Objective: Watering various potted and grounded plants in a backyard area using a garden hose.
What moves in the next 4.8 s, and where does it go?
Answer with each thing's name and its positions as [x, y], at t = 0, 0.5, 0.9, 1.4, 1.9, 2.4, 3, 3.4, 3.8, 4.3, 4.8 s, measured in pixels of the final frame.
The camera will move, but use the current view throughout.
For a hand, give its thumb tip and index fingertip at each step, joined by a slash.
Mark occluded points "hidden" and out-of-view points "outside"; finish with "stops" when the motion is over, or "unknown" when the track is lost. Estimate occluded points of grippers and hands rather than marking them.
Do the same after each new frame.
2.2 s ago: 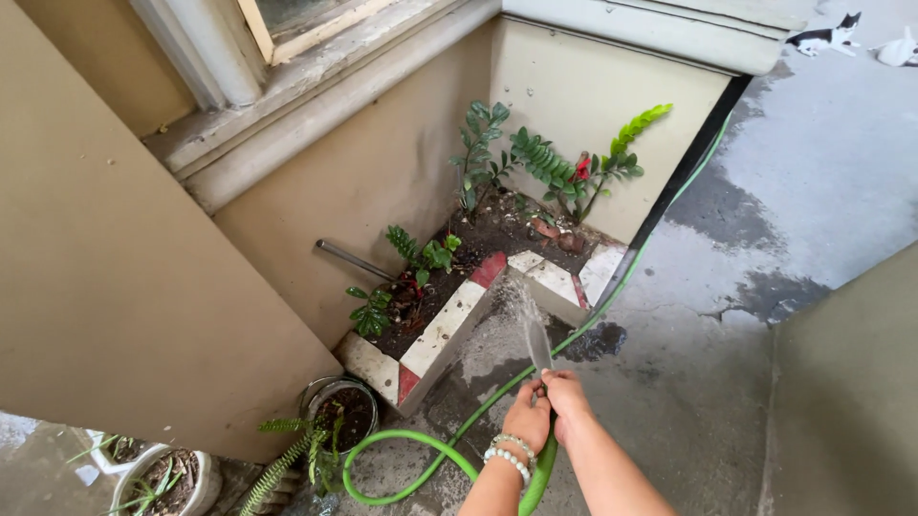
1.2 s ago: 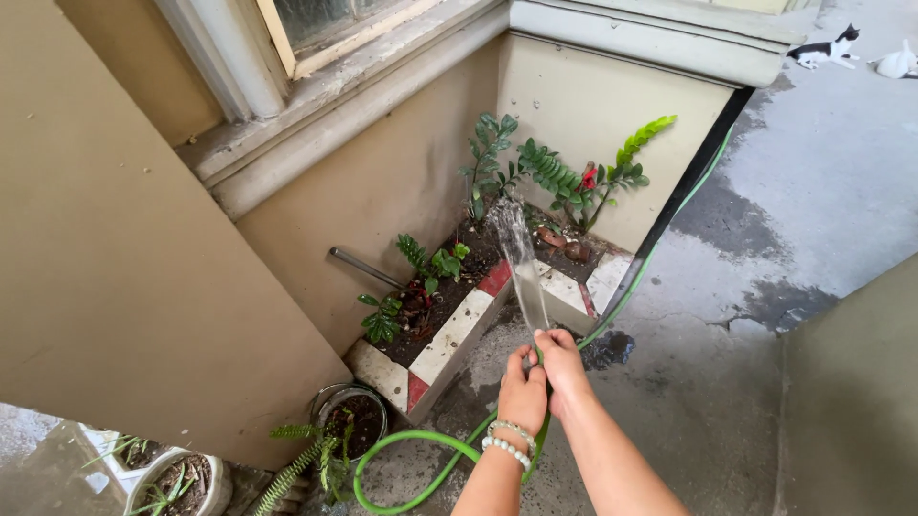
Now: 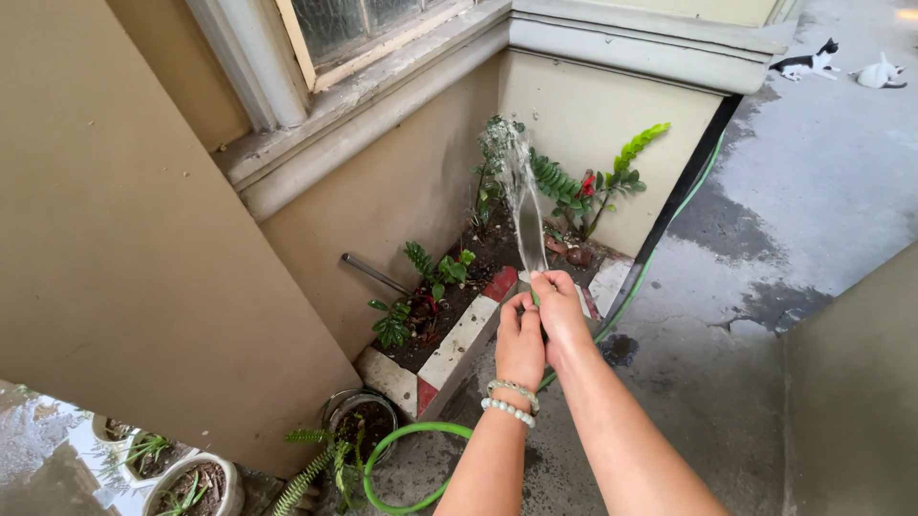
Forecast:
green garden hose: [459, 430] [463, 435] [478, 425] [534, 398] [563, 381] [580, 366] [555, 356] [543, 345] [527, 337] [531, 334] [537, 339]
left hand: [530, 307]/[530, 298] [536, 316]/[538, 313] [547, 316]/[544, 316] [603, 292]/[597, 292] [646, 280]/[639, 284] [680, 275]/[665, 276] [640, 284]/[631, 285] [599, 282]/[593, 284] [567, 284]/[564, 288] stops
right hand: [535, 272]/[535, 281] [539, 286]/[540, 294] [546, 291]/[546, 300] [598, 273]/[599, 278] [643, 263]/[643, 268] [682, 257]/[680, 263] [639, 266]/[640, 269] [598, 265]/[599, 268] [564, 265]/[566, 270] stops

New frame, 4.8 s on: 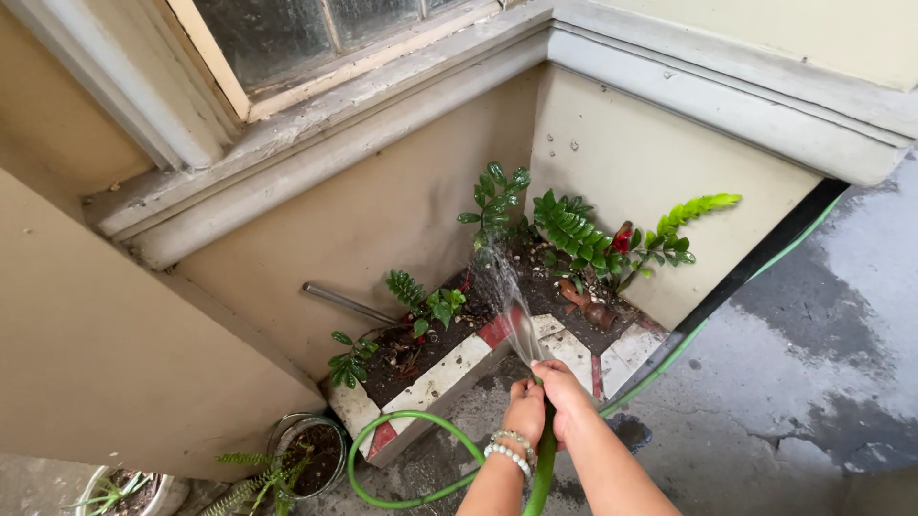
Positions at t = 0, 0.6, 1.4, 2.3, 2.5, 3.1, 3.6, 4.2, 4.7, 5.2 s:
green garden hose: [475, 451] [477, 454] [483, 457] [495, 465] [498, 468] [505, 470] [508, 471] [510, 478] [506, 481] [497, 478]
left hand: [535, 381]/[534, 381] [542, 381]/[538, 379] [557, 385]/[552, 381] [581, 393]/[574, 389] [589, 397]/[582, 393] [614, 412]/[605, 407] [639, 429]/[629, 423] [654, 449]/[639, 442] [640, 454]/[630, 451] [608, 444]/[599, 440]
right hand: [534, 361]/[536, 367] [541, 360]/[543, 365] [559, 360]/[561, 368] [584, 370]/[584, 374] [593, 374]/[592, 377] [618, 389]/[617, 393] [644, 405]/[644, 410] [660, 429]/[659, 434] [648, 437]/[635, 441] [612, 424]/[605, 429]

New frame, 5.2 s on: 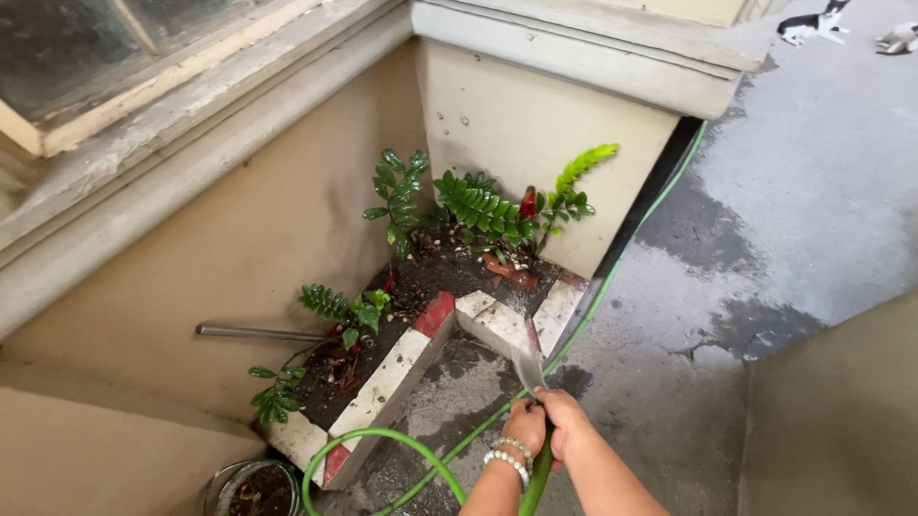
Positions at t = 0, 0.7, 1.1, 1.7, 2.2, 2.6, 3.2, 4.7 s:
green garden hose: [440, 467] [428, 472] [426, 473] [427, 466] [427, 463] [428, 463] [430, 464] [422, 463]
left hand: [536, 403]/[529, 402] [498, 401]/[491, 401] [486, 398]/[479, 397] [486, 384]/[476, 381] [485, 380]/[477, 376] [489, 382]/[480, 376] [492, 384]/[482, 379] [480, 389]/[467, 385]
right hand: [536, 385]/[531, 391] [496, 384]/[497, 389] [482, 379]/[482, 384] [479, 363]/[481, 368] [477, 359]/[481, 365] [481, 359]/[486, 367] [485, 363]/[488, 368] [470, 374]/[470, 378]

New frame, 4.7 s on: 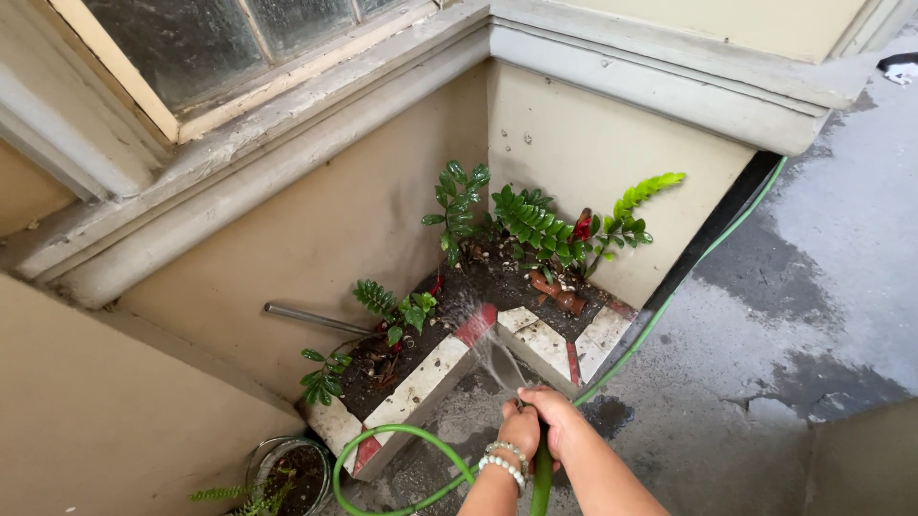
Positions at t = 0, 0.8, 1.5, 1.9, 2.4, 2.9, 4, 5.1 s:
green garden hose: [462, 466] [472, 457] [476, 462] [484, 465] [488, 464] [493, 460] [502, 465] [496, 477]
left hand: [526, 403]/[512, 398] [528, 384]/[517, 371] [542, 383]/[531, 368] [563, 386]/[549, 372] [585, 392]/[572, 376] [605, 392]/[592, 377] [633, 412]/[619, 400] [635, 446]/[617, 434]
right hand: [518, 387]/[518, 391] [524, 358]/[527, 366] [541, 354]/[544, 363] [563, 359]/[565, 368] [587, 364]/[587, 371] [609, 364]/[606, 370] [637, 388]/[634, 393] [645, 426]/[638, 429]

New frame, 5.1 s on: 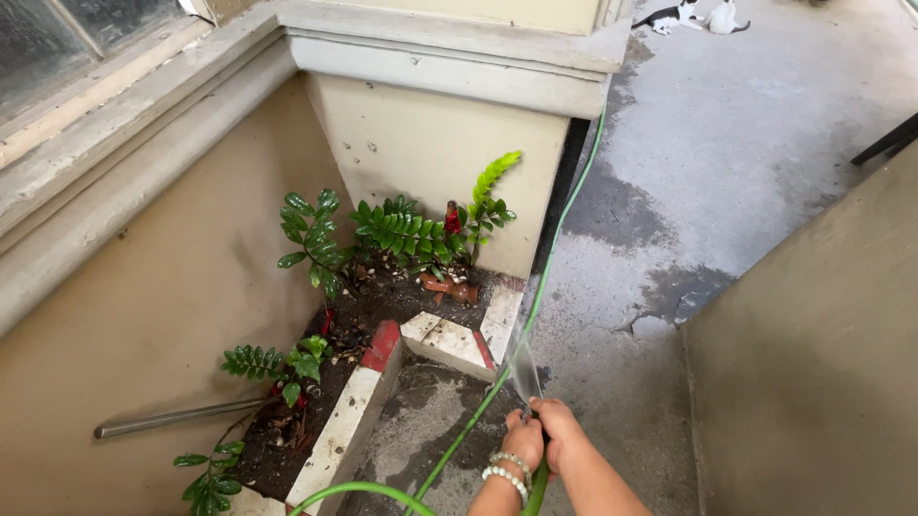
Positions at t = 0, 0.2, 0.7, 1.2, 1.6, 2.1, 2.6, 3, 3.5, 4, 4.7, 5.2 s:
green garden hose: [415, 503] [411, 508] [408, 507] [404, 504] [406, 501] [410, 500] [416, 491] [412, 496] [406, 502] [394, 502] stops
left hand: [531, 415]/[516, 408] [526, 419]/[513, 411] [502, 416]/[488, 409] [480, 402]/[466, 394] [488, 390]/[476, 378] [509, 373]/[497, 359] [517, 361]/[500, 341] [507, 369]/[491, 351] [473, 376]/[463, 362] [440, 381]/[425, 365] stops
right hand: [532, 395]/[528, 400] [526, 401]/[518, 413] [498, 400]/[488, 412] [473, 382]/[476, 384] [482, 363]/[484, 365] [505, 344]/[510, 349] [519, 324]/[521, 332] [505, 335]/[510, 342] [468, 344]/[472, 351] [432, 346]/[437, 353] stops

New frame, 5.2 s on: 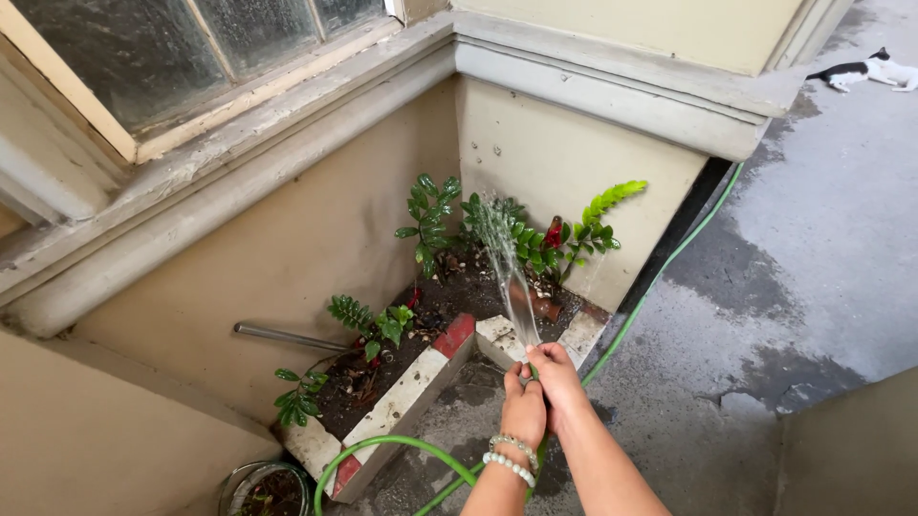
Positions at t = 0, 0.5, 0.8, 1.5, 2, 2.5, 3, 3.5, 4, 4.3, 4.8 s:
green garden hose: [465, 472] [465, 469] [465, 469] [466, 472] [467, 472] [463, 471] [462, 478] [465, 478] [460, 483] [454, 487] [436, 492]
left hand: [532, 380]/[518, 362] [533, 378]/[519, 359] [533, 375]/[519, 356] [534, 378]/[521, 359] [535, 381]/[521, 361] [517, 388]/[502, 368] [519, 402]/[509, 384] [531, 400]/[518, 382] [507, 402]/[496, 385] [492, 412]/[478, 396] [458, 443]/[442, 429]
right hand: [530, 346]/[532, 355] [532, 342]/[534, 351] [533, 339]/[535, 348] [535, 342]/[537, 350] [533, 345]/[536, 353] [508, 354]/[512, 361] [510, 372]/[512, 379] [522, 371]/[525, 378] [493, 377]/[497, 381] [475, 390]/[479, 396] [434, 427]/[442, 434]

